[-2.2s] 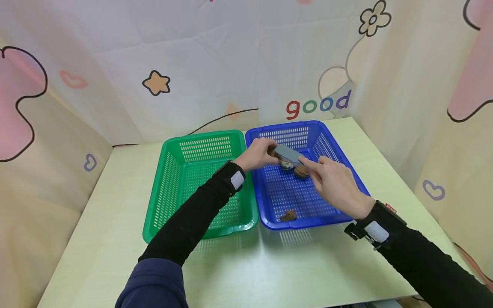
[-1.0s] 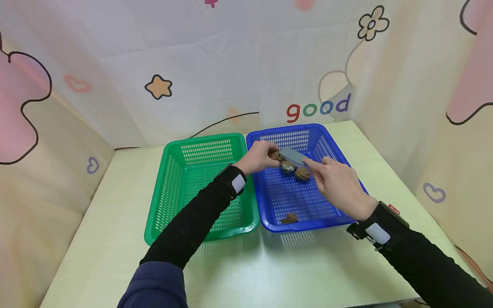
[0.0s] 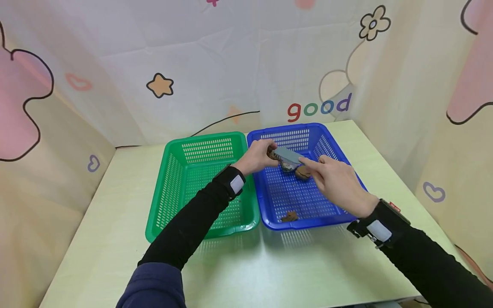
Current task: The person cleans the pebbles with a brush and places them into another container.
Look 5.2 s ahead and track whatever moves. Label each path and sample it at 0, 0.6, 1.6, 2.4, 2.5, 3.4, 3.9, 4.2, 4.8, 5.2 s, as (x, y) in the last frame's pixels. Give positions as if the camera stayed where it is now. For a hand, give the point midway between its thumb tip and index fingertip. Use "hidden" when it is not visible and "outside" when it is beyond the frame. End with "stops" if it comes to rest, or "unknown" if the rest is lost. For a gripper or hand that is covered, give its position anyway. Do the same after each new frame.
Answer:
gray-blue cleaning brush: (297, 159) (298, 156) (303, 157) (296, 158) (299, 159) (312, 158) (312, 157) (310, 157) (307, 157) (304, 157)
tan oval pebble: (271, 153) (273, 154) (273, 157) (270, 155) (270, 156) (271, 151) (268, 143) (267, 143) (251, 146) (244, 148)
left hand: (280, 157) (281, 156) (278, 155) (278, 154) (277, 154) (276, 150) (274, 144) (273, 144) (258, 148) (250, 151)
right hand: (302, 165) (303, 163) (307, 164) (304, 164) (306, 166) (316, 163) (315, 162) unknown

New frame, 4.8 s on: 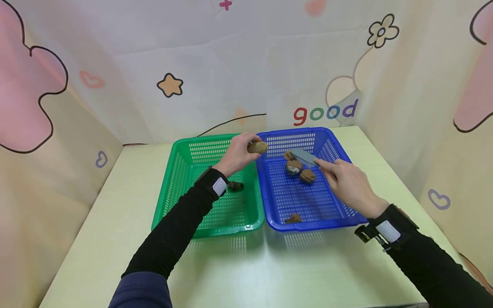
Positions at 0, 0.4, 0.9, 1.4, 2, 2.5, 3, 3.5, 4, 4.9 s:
gray-blue cleaning brush: (313, 160) (310, 160) (308, 160) (306, 160) (306, 161) (306, 161) (305, 162) (304, 162) (304, 162) (300, 157)
tan oval pebble: (257, 147) (250, 150) (243, 155) (235, 159) (231, 163) (227, 166) (224, 171) (222, 177) (223, 180) (223, 182)
brown clay clump: (289, 156) (286, 156) (284, 156) (283, 156) (282, 157) (282, 158) (281, 157) (280, 158) (280, 158) (275, 153)
left hand: (265, 149) (257, 152) (250, 156) (243, 161) (237, 165) (234, 168) (231, 173) (229, 180) (228, 183) (255, 153)
right hand: (317, 165) (313, 165) (311, 166) (310, 166) (310, 167) (309, 168) (308, 167) (307, 168) (307, 167) (304, 164)

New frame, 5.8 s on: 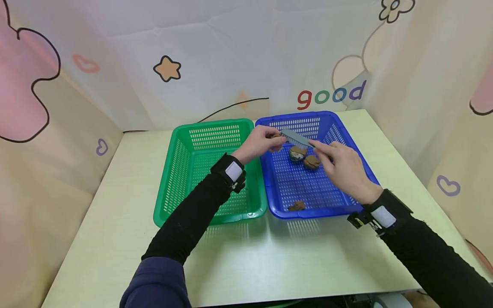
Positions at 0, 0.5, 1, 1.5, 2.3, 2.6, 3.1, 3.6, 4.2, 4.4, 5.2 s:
gray-blue cleaning brush: (307, 142) (311, 138) (322, 135) (330, 132) (340, 129) (344, 129) (348, 132) (348, 134) (343, 125) (340, 125) (319, 119)
round reddish-brown pebble: (311, 163) (311, 163) (311, 163) (311, 163) (311, 163) (311, 163) (317, 163) (318, 161) (318, 147) (309, 140) (289, 129)
brown clay clump: (276, 135) (277, 133) (291, 156) (289, 170) (286, 190) stops
brown clay clump: (312, 160) (312, 160) (312, 160) (312, 160) (312, 160) (314, 160) (317, 160) (320, 160) (320, 146) (311, 139) (291, 127)
left hand: (286, 143) (291, 138) (299, 163) (301, 172) (317, 161) (317, 158) (317, 161) (315, 161) (318, 149) (312, 144) (293, 132)
right hand: (311, 148) (314, 145) (323, 142) (332, 138) (342, 135) (347, 135) (350, 137) (350, 140) (346, 131) (343, 129) (323, 125)

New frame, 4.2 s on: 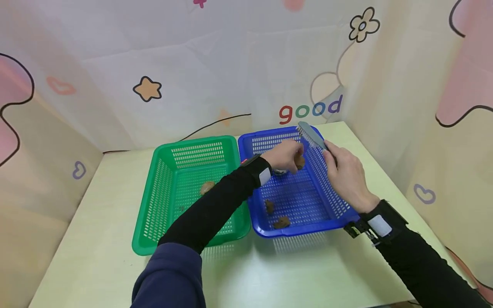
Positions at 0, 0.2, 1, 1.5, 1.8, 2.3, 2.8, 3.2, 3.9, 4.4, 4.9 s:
gray-blue cleaning brush: (320, 141) (317, 141) (297, 135) (287, 145) (285, 146) (289, 147) (288, 147) (285, 149) (285, 147) (282, 152) (283, 153)
round reddish-brown pebble: (299, 162) (290, 156) (269, 146) (264, 146) (263, 146) (263, 146) (263, 147) (260, 146) stops
brown clay clump: (300, 161) (291, 155) (270, 145) (265, 145) (264, 146) stops
left hand: (299, 164) (293, 159) (274, 149) (270, 149) stops
right hand: (323, 147) (320, 145) (302, 141) (292, 151) (291, 153) (293, 154) (292, 155) (289, 156) stops

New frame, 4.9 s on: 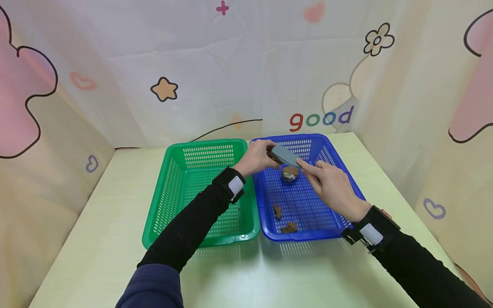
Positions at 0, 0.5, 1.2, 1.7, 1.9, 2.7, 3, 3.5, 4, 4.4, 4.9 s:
gray-blue cleaning brush: (295, 159) (300, 160) (310, 160) (309, 161) (309, 162) (306, 164) (306, 163) (306, 163) (306, 164) stops
round reddish-brown pebble: (272, 154) (273, 157) (270, 150) (266, 151) (262, 153) (240, 157) (235, 159) (224, 163) (217, 167) (213, 169) (210, 175)
brown clay clump: (277, 155) (276, 156) (287, 156) (286, 157) (285, 158) (282, 159) (282, 160) stops
left hand: (281, 158) (279, 158) (276, 151) (272, 152) (269, 153) (249, 157) (243, 159) (233, 163) (226, 168) (222, 169) (218, 178)
right hand: (301, 165) (305, 166) (313, 166) (312, 167) (312, 167) (309, 168) stops

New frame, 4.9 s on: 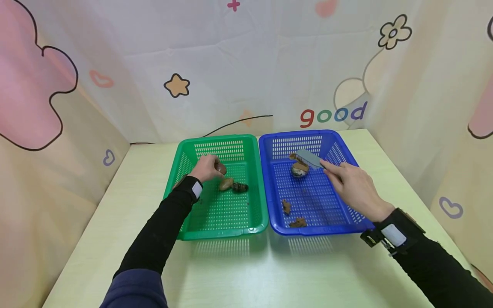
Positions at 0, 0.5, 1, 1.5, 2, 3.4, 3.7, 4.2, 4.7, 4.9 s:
gray-blue cleaning brush: (319, 162) (320, 163) (319, 163) (319, 163) (317, 161) (316, 161) (317, 165) (327, 159) (333, 156) (334, 156)
round reddish-brown pebble: (220, 169) (218, 174) (218, 176) stops
brown clay clump: (294, 157) (295, 158) (295, 159) (294, 159) (292, 157) (287, 155) (286, 159) (299, 175) (318, 184) (318, 207)
left hand: (228, 173) (224, 176) (224, 177) (224, 179) (234, 162) (298, 161) (296, 166) (305, 184) (318, 183) (316, 179)
right hand: (321, 167) (322, 168) (322, 169) (321, 169) (320, 167) (319, 166) (321, 167) (329, 163) (335, 162) (336, 162)

